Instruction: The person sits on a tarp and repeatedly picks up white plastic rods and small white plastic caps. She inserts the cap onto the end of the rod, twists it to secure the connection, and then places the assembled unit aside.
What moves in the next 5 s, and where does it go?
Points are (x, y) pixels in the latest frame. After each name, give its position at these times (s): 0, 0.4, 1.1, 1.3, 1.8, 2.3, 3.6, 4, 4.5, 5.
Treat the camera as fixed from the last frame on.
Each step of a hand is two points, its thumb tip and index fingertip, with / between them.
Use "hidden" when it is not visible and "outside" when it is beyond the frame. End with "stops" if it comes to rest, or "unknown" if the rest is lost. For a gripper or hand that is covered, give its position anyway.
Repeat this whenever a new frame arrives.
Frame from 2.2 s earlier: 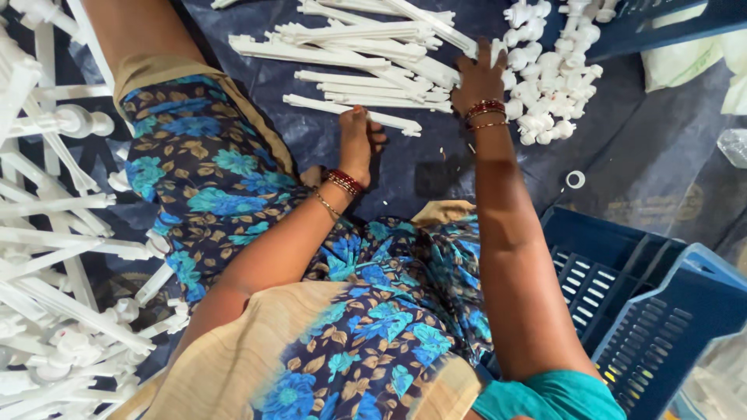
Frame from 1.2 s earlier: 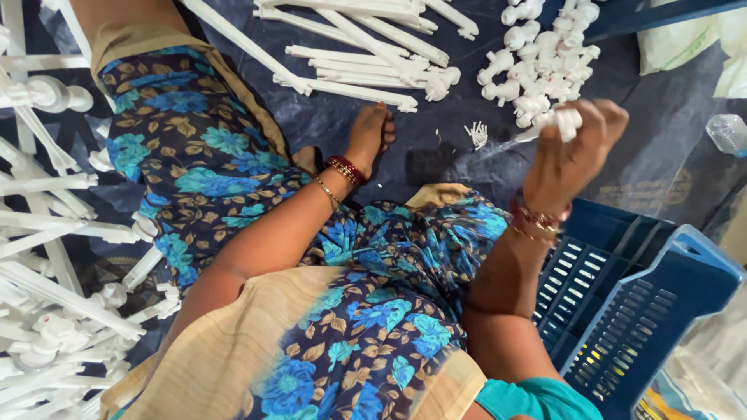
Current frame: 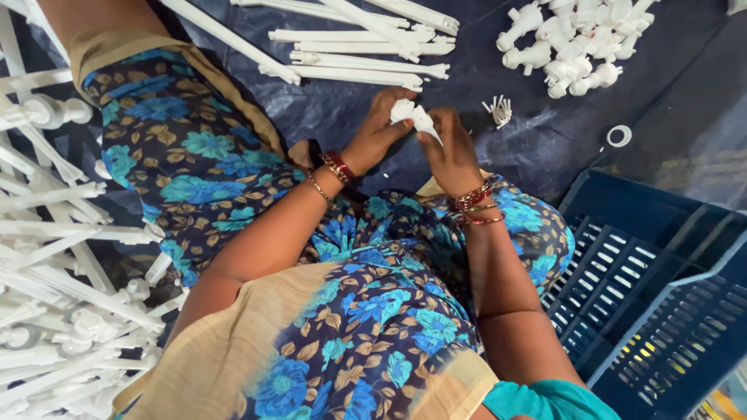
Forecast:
white plastic rod: (432, 132) (479, 144) (487, 131) (490, 130) (497, 129) (441, 49) (494, 71) (484, 59) (478, 127) (482, 143)
small white plastic cap: (403, 112) (402, 120) (405, 125) (406, 125) (405, 123) (377, 116) (398, 118) (399, 112) (400, 104) (410, 104)
left hand: (410, 124)/(412, 97) (420, 129)/(416, 108) (421, 130)/(419, 113) (420, 131)/(419, 113) (421, 126)/(418, 113) (372, 87)/(374, 89) (400, 107)/(404, 103) (399, 108)/(399, 109) (405, 99)/(404, 100) (426, 113)/(416, 99)
right hand: (424, 133)/(430, 115) (431, 127)/(432, 113) (429, 126)/(428, 112) (431, 125)/(429, 112) (427, 124)/(431, 109) (496, 105)/(495, 104) (408, 117)/(410, 121) (408, 117)/(409, 121) (395, 129)/(411, 97) (421, 110)/(426, 107)

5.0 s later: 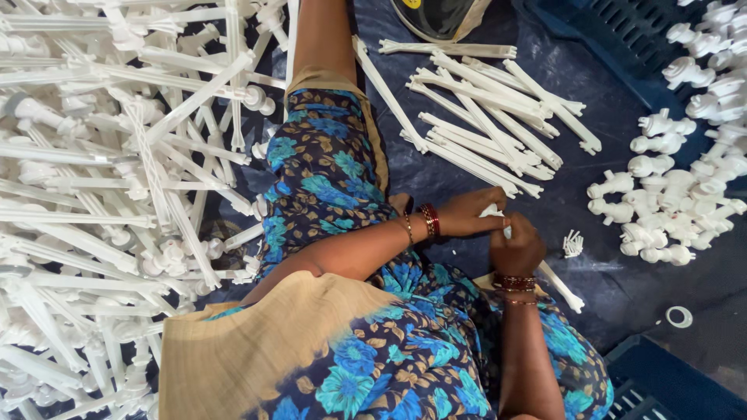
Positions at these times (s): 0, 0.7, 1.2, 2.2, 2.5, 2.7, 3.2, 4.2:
white plastic rod: (540, 265) (380, 157) hidden hidden hidden hidden hidden hidden
white plastic rod: hidden hidden (513, 132) (578, 162) (645, 196) (604, 264) (560, 257) (545, 254)
left hand: (504, 222)/(498, 210) (465, 150)/(466, 157) (463, 160)/(464, 169) (481, 188)/(480, 183) (487, 188)/(489, 188) (489, 199)/(491, 189) (497, 225)/(502, 210) (496, 226)/(500, 212)
right hand: (499, 220)/(504, 220) (535, 212)/(553, 186) (559, 172)/(560, 156) (541, 227)/(556, 220) (588, 252)/(618, 245) (581, 268)/(604, 269) (513, 230)/(529, 211) (503, 228)/(510, 217)

